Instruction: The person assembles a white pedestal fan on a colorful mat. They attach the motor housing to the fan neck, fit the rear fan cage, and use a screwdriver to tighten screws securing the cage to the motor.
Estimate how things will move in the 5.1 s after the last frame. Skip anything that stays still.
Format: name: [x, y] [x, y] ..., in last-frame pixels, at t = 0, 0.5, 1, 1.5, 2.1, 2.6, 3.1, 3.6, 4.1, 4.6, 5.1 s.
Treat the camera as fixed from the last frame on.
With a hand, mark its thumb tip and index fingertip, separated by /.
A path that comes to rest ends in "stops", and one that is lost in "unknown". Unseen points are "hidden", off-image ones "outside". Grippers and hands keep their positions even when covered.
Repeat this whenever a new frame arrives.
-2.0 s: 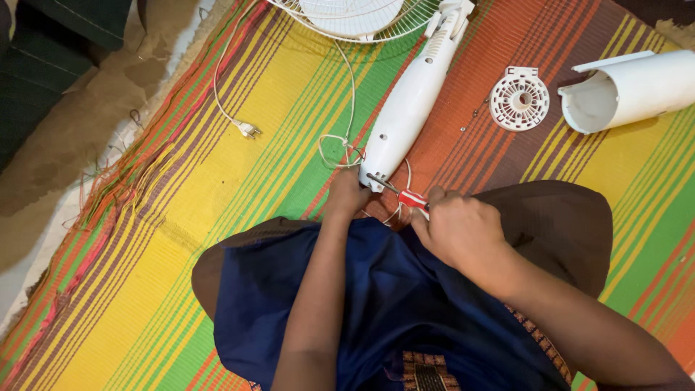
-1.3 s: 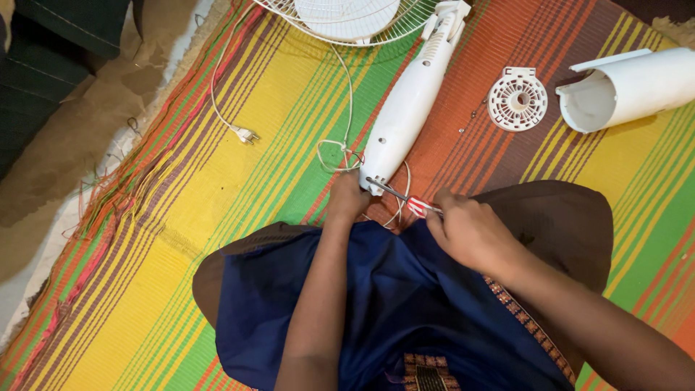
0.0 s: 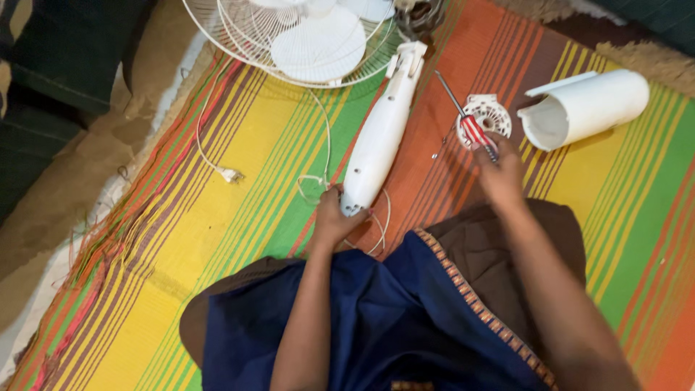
white fan neck with motor: [390, 114] [382, 124] [378, 127] [371, 146] [316, 185] [301, 192] [299, 192] [298, 194] [299, 192] [304, 194] [298, 204]
flag-patterned screwdriver: [468, 122] [497, 109] [500, 111] [507, 113] [504, 94] stops
left hand: [371, 212]/[343, 187] [377, 157]/[356, 137] [401, 127]/[379, 108] [398, 151]/[375, 128] [337, 200]/[340, 168] [322, 211]/[321, 176] [318, 199]/[320, 170] [330, 208]/[315, 177] [312, 198]/[317, 176] [319, 201]/[325, 173] [312, 221]/[317, 196]
right hand: [477, 145]/[485, 135] [494, 129]/[511, 120] [495, 130]/[510, 121] [498, 123]/[517, 115] [506, 121]/[457, 107] [465, 145]/[414, 118] [441, 148]/[409, 128] [404, 169]/[396, 146] [406, 157]/[397, 137] [425, 133]/[397, 132] [391, 139]/[384, 118]

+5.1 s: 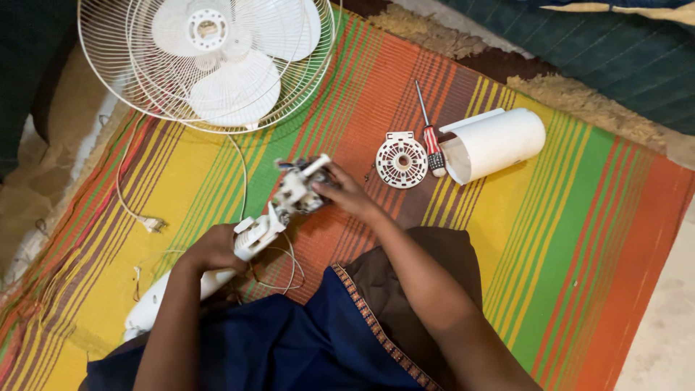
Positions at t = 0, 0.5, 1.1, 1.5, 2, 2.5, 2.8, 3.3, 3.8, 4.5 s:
white fan neck with motor: [226, 256] [227, 254] [230, 249] [230, 250] [232, 249] [236, 259] [234, 265] [240, 263] [232, 268] [223, 257]
left hand: [243, 272]/[250, 243] [253, 257]/[238, 228] [255, 247]/[241, 224] [257, 247]/[238, 224] [259, 251]/[240, 231] [263, 259]/[243, 232] [262, 262]/[250, 232] [269, 275]/[261, 239] [263, 275]/[258, 246] [250, 242]/[252, 234]
right hand: [316, 186]/[313, 163] [312, 182]/[314, 157] [399, 175]/[418, 152] [390, 185]/[422, 154] [388, 185]/[416, 154] [354, 167]/[335, 182] [357, 174]/[333, 182] [354, 186]/[340, 195] [338, 216]/[339, 207] [305, 214]/[309, 216]

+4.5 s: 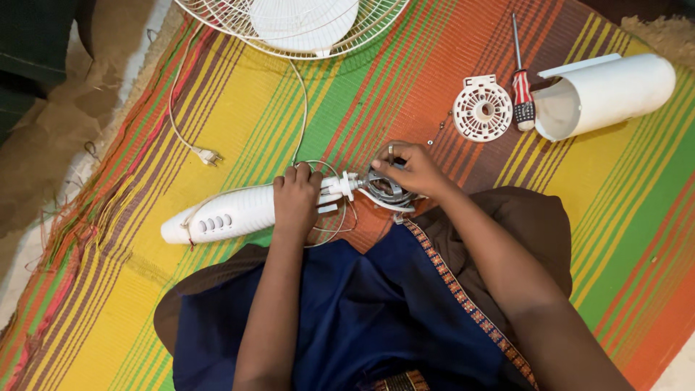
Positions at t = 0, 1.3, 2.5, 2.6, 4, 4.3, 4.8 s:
white fan neck with motor: [287, 203] [294, 191] [297, 193] [297, 194] [291, 186] stops
round white slotted motor cover: [482, 111] [475, 105] [399, 153] [398, 153] [456, 129] stops
left hand: [312, 189]/[315, 182] [320, 187]/[325, 151] [331, 185]/[328, 161] [331, 185]/[329, 162] [328, 182]/[327, 157] [335, 186]/[328, 158] [336, 181]/[327, 147]
right hand: [376, 165]/[379, 167] [467, 135]/[499, 90] [413, 196]/[407, 143] [416, 193]/[411, 140] [378, 171]/[392, 117] [379, 174]/[391, 119] [405, 155]/[429, 106]

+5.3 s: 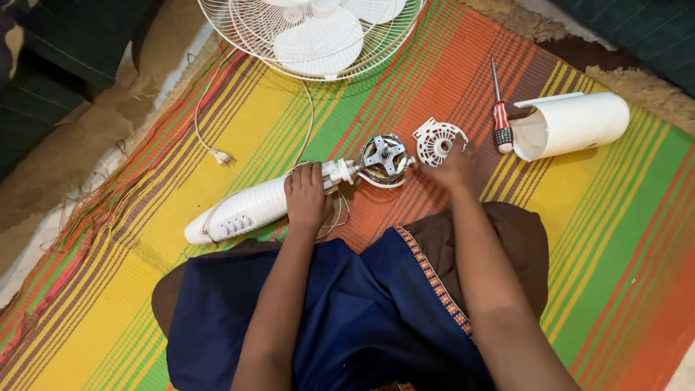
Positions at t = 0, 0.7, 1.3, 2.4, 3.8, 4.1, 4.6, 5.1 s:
round white slotted motor cover: [441, 144] [446, 143] [433, 117] [390, 150] [381, 153] stops
left hand: [326, 193]/[318, 162] [311, 187]/[305, 163] [315, 188]/[312, 163] [332, 196]/[317, 166] [343, 202]/[328, 171] stops
right hand: [419, 166]/[460, 134] [421, 164]/[460, 138] [416, 147]/[448, 114] [397, 188]/[401, 136] [387, 183]/[400, 131] [384, 186]/[396, 131] [393, 188]/[400, 125] [392, 189]/[396, 126]

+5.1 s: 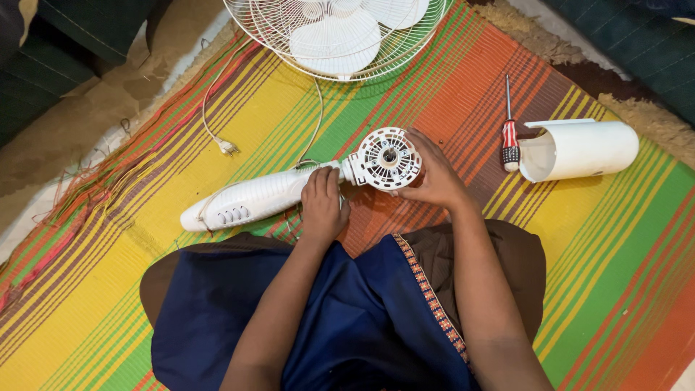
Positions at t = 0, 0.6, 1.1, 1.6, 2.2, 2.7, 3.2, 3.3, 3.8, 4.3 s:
small metal screw: hidden hidden hidden [436, 158] [429, 167] [425, 165] [424, 153] [423, 145] [417, 147] [417, 150]
left hand: [345, 202]/[335, 168] [344, 202]/[335, 169] [345, 203]/[335, 169] [344, 202]/[334, 168] [346, 201]/[335, 168] [349, 200]/[340, 166] [364, 195]/[339, 158] [365, 196]/[341, 159] stops
right hand: [396, 195]/[407, 132] [396, 195]/[410, 133] [399, 194]/[412, 132] [458, 166]/[468, 147] [427, 171]/[428, 167] [426, 171]/[425, 160] [424, 154]/[425, 148] [423, 144]/[425, 137] [417, 147]/[417, 142] [417, 150]/[417, 145]

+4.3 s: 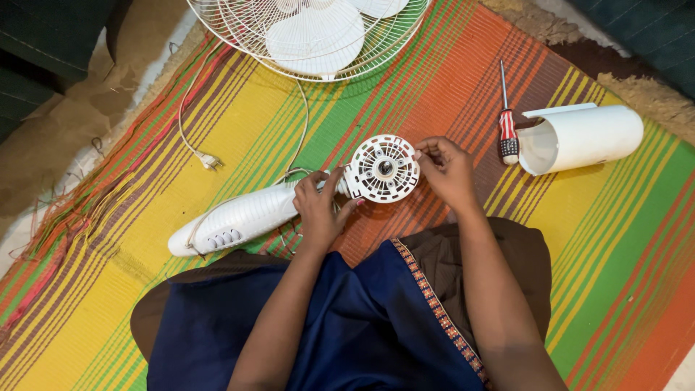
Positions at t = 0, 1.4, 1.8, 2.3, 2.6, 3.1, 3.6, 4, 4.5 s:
small metal screw: [417, 154] [403, 164] [409, 154] [409, 159] [403, 163] stops
right hand: [418, 154]/[417, 148] [406, 164]/[411, 157] [411, 157]/[414, 151] [411, 158]/[410, 152] [407, 164]/[406, 154] stops

